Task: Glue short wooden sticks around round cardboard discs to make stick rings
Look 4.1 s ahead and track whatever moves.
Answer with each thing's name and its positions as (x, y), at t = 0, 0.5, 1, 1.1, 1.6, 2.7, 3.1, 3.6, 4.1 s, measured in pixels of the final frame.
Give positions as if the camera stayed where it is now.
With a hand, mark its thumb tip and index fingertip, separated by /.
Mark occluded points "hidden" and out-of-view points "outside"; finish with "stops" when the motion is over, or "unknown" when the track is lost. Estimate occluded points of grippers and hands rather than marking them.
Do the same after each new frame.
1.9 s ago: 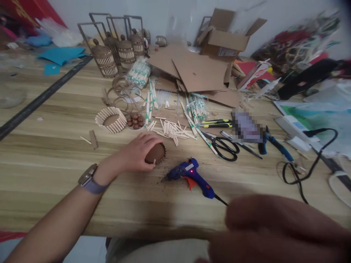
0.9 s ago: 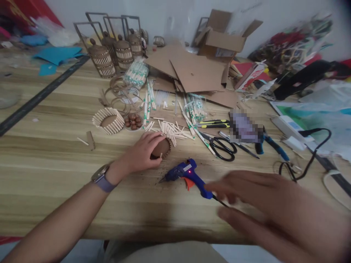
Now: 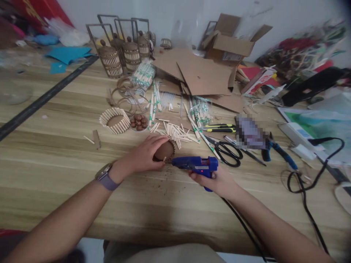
blue hot glue gun: (199, 165) (195, 172) (194, 172) (194, 172) (193, 172) (203, 165) (193, 179) stops
right hand: (189, 176)/(191, 175) (188, 175)/(190, 177) (187, 175)/(188, 178) (186, 175)/(189, 178) (186, 175)/(188, 177) (191, 169)/(194, 170) (189, 190)/(193, 182) (191, 159)/(189, 153) (180, 137)/(180, 142)

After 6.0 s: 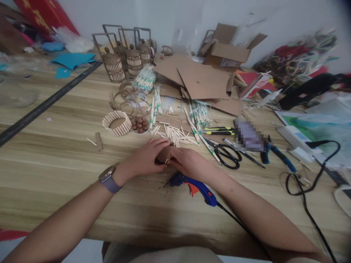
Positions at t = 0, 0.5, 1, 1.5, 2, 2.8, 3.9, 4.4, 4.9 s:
blue hot glue gun: (192, 182) (192, 182) (192, 182) (192, 182) (192, 182) (195, 176) (198, 170) stops
left hand: (163, 165)/(172, 144) (163, 165)/(172, 145) (165, 168)/(172, 145) (168, 172)/(172, 145) (165, 163)/(173, 144) stops
right hand: (171, 161)/(169, 162) (171, 161)/(168, 162) (170, 161)/(169, 162) (170, 162)/(168, 162) (170, 162)/(168, 163) (205, 191)/(203, 187) (192, 177)/(189, 177) stops

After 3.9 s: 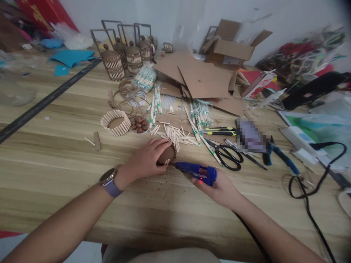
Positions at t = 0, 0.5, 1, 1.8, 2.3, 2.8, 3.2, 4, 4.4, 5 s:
blue hot glue gun: (199, 172) (197, 173) (196, 173) (205, 167) (196, 181) stops
short wooden stick: hidden hidden hidden hidden hidden (187, 141) (183, 140) (171, 161) stops
right hand: (192, 178)/(189, 178) (190, 178)/(190, 179) (190, 178)/(190, 179) (194, 171)/(197, 174) (193, 187)/(196, 182) (190, 142)/(187, 141) (187, 139)/(185, 143) (174, 163)/(174, 165) (172, 163)/(171, 165) (169, 162)/(169, 165)

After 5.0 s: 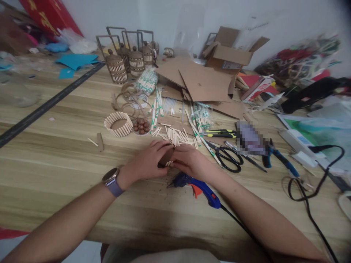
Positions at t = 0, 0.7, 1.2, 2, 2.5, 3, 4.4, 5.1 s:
blue hot glue gun: (195, 183) (195, 183) (195, 179) (218, 160) (204, 172) (200, 173) (199, 173) (202, 179)
right hand: (170, 163)/(170, 166) (172, 163)/(171, 167) (198, 186)/(207, 185) (209, 173)/(209, 171) (195, 177)/(196, 177) (192, 177)/(194, 180) (192, 177)/(191, 178) (199, 183)/(204, 181)

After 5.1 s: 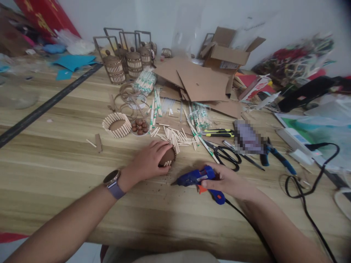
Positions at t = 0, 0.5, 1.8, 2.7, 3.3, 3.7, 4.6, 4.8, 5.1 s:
blue hot glue gun: (200, 178) (197, 182) (197, 182) (197, 182) (198, 179) (218, 168) (201, 169) stops
short wooden stick: (194, 145) (195, 147) (174, 163) (172, 163) hidden hidden hidden hidden hidden
right hand: (197, 182)/(203, 180) (196, 151)/(196, 152) (177, 164)/(175, 164) (174, 161)/(172, 165) (208, 193)/(209, 188) (212, 182)/(209, 177) (194, 174)/(194, 177) (194, 174)/(191, 174) (193, 174)/(191, 174)

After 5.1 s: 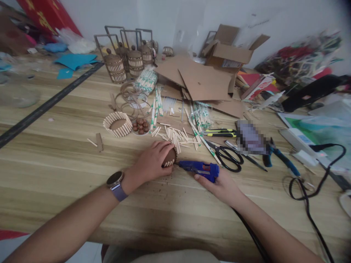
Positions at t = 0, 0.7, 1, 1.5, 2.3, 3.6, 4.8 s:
blue hot glue gun: (201, 169) (201, 169) (204, 166) (197, 183) stops
short wooden stick: hidden hidden hidden hidden (189, 138) (174, 162) hidden
right hand: (195, 174)/(192, 175) (195, 173)/(193, 174) (196, 170)/(194, 169) (196, 196)/(196, 186) (192, 142)/(186, 140) (177, 160)/(173, 161) unknown

